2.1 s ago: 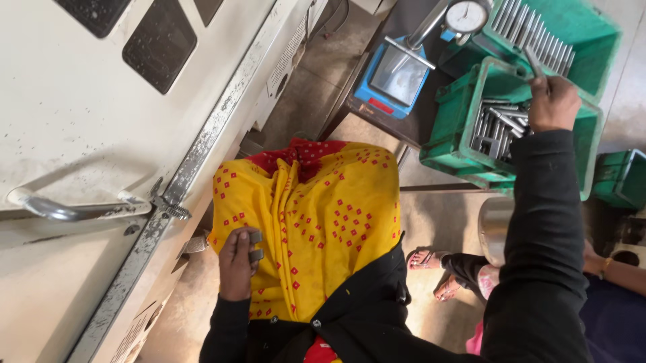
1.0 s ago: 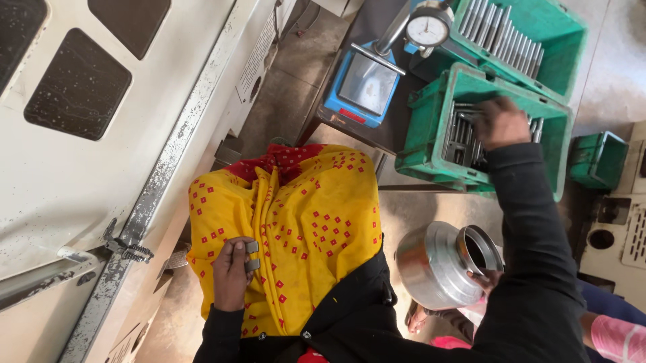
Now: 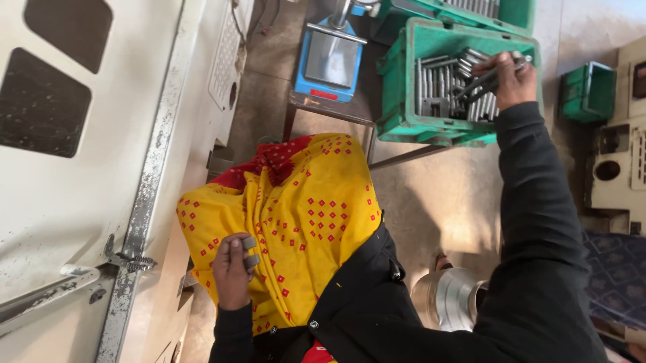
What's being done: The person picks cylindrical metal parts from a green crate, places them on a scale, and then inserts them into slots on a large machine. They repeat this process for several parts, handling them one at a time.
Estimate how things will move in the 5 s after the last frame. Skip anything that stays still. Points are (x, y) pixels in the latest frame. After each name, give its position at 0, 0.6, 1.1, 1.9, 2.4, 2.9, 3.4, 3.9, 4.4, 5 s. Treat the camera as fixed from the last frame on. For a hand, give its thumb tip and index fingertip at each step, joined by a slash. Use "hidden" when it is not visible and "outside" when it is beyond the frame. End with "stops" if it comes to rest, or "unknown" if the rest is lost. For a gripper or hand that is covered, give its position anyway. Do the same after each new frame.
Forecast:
flat metal snap gauge: (248, 252) (237, 272) (296, 244) (287, 243) (356, 169) (422, 98) stops
cylindrical steel pin: (485, 79) (447, 87) (301, 206) (284, 250) (283, 246) (263, 226) (294, 250) (269, 248) (259, 236) (243, 247)
cylindrical steel pin: (495, 83) (469, 81) (320, 198) (291, 249) (291, 247) (271, 224) (301, 243) (274, 244) (262, 228) (252, 244)
left hand: (236, 241)/(248, 239) (225, 263)/(236, 260) (272, 225)/(300, 226) (268, 231)/(288, 225) (281, 231)/(287, 226) (274, 225)/(282, 218) (298, 241)/(297, 236) (249, 233)/(265, 214) (239, 228)/(248, 212) (229, 242)/(230, 225)
right hand: (504, 46)/(492, 58) (460, 62)/(459, 63) (320, 236)/(316, 236) (280, 223)/(274, 205) (401, 156)/(395, 140) (322, 210)/(317, 210) (283, 247)/(270, 236) (281, 237)/(264, 233) (271, 253)/(267, 228) (276, 263)/(261, 238)

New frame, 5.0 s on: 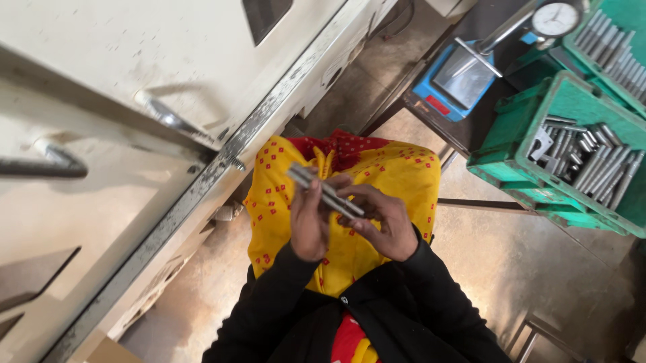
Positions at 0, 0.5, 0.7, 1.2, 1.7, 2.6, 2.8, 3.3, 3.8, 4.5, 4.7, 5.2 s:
cylindrical steel pin: (319, 195) (251, 198) (208, 197) (222, 192) (231, 174) (36, 113) (59, 73) (95, 48) (99, 31) (88, 26) (90, 32) (99, 34)
cylindrical steel pin: (331, 195) (511, 191) (530, 142) (505, 137) (499, 109) (190, 80) (198, 86) (203, 105) (208, 99) (217, 91) (213, 100) (215, 101)
left hand: (311, 184)/(317, 171) (249, 201)/(256, 185) (207, 191)/(208, 182) (209, 179)/(208, 177) (226, 171)/(218, 169) (57, 84)/outside (73, 52)/outside (105, 34)/outside (119, 22)/outside (113, 27)/outside (109, 29)/outside (117, 20)/outside
right hand: (347, 220)/(345, 191) (477, 170)/(476, 163) (512, 125)/(515, 113) (481, 132)/(478, 125) (481, 107)/(477, 101) (175, 97)/(151, 53) (155, 81)/(138, 42) (166, 107)/(121, 55) (175, 107)/(128, 44) (174, 93)/(130, 36) (178, 107)/(124, 46) (184, 106)/(137, 50)

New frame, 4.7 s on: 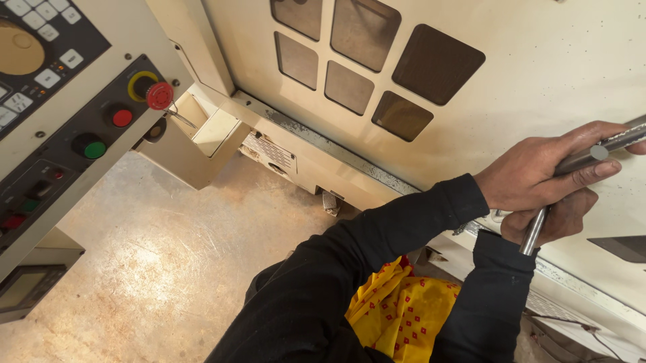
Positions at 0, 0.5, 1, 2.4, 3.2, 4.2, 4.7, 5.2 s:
cylindrical steel pin: (582, 159) (578, 162) (567, 161) (552, 162) (549, 163) (541, 165) stops
cylindrical steel pin: (536, 226) (535, 227) (531, 224) (524, 225) (522, 227) (518, 228) stops
left hand: (600, 174)/(624, 136) (603, 176)/(625, 136) (599, 172)/(624, 139) (598, 168)/(612, 144) (592, 169)/(606, 148) (588, 170)/(605, 145) stops
right hand: (531, 205)/(554, 167) (536, 210)/(550, 173) (532, 201)/(543, 173) (528, 195)/(530, 182) (526, 193)/(531, 184) (525, 191)/(530, 181) stops

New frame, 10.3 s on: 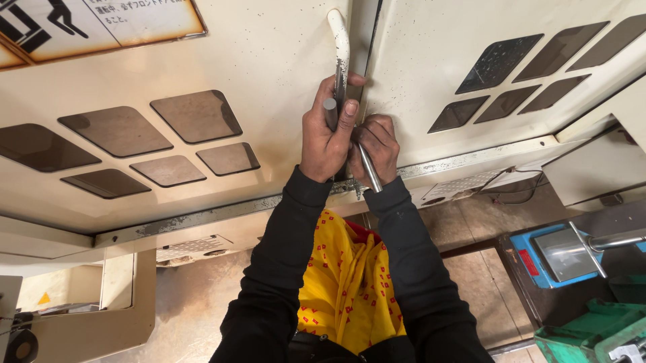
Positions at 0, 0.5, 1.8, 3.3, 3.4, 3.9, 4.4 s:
cylindrical steel pin: (367, 165) (367, 165) (361, 160) (358, 156) (358, 157) (359, 161) (363, 164)

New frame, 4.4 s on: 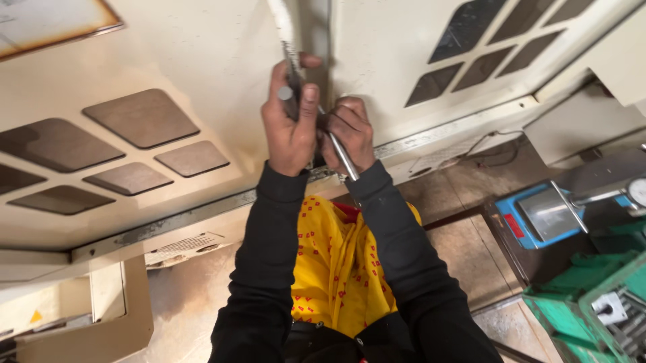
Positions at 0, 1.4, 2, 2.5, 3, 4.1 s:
cylindrical steel pin: (338, 148) (339, 151) (339, 151) (339, 149) (341, 142) (347, 135)
cream sliding machine door with windows and handle: (101, 116) (101, 116) (101, 116) (101, 116) (101, 116) (117, 114)
right hand: (319, 129)/(320, 118) (319, 129)/(319, 120) (319, 127)/(320, 119) (319, 128)/(320, 120) (322, 128)/(321, 121) (332, 126)/(329, 121)

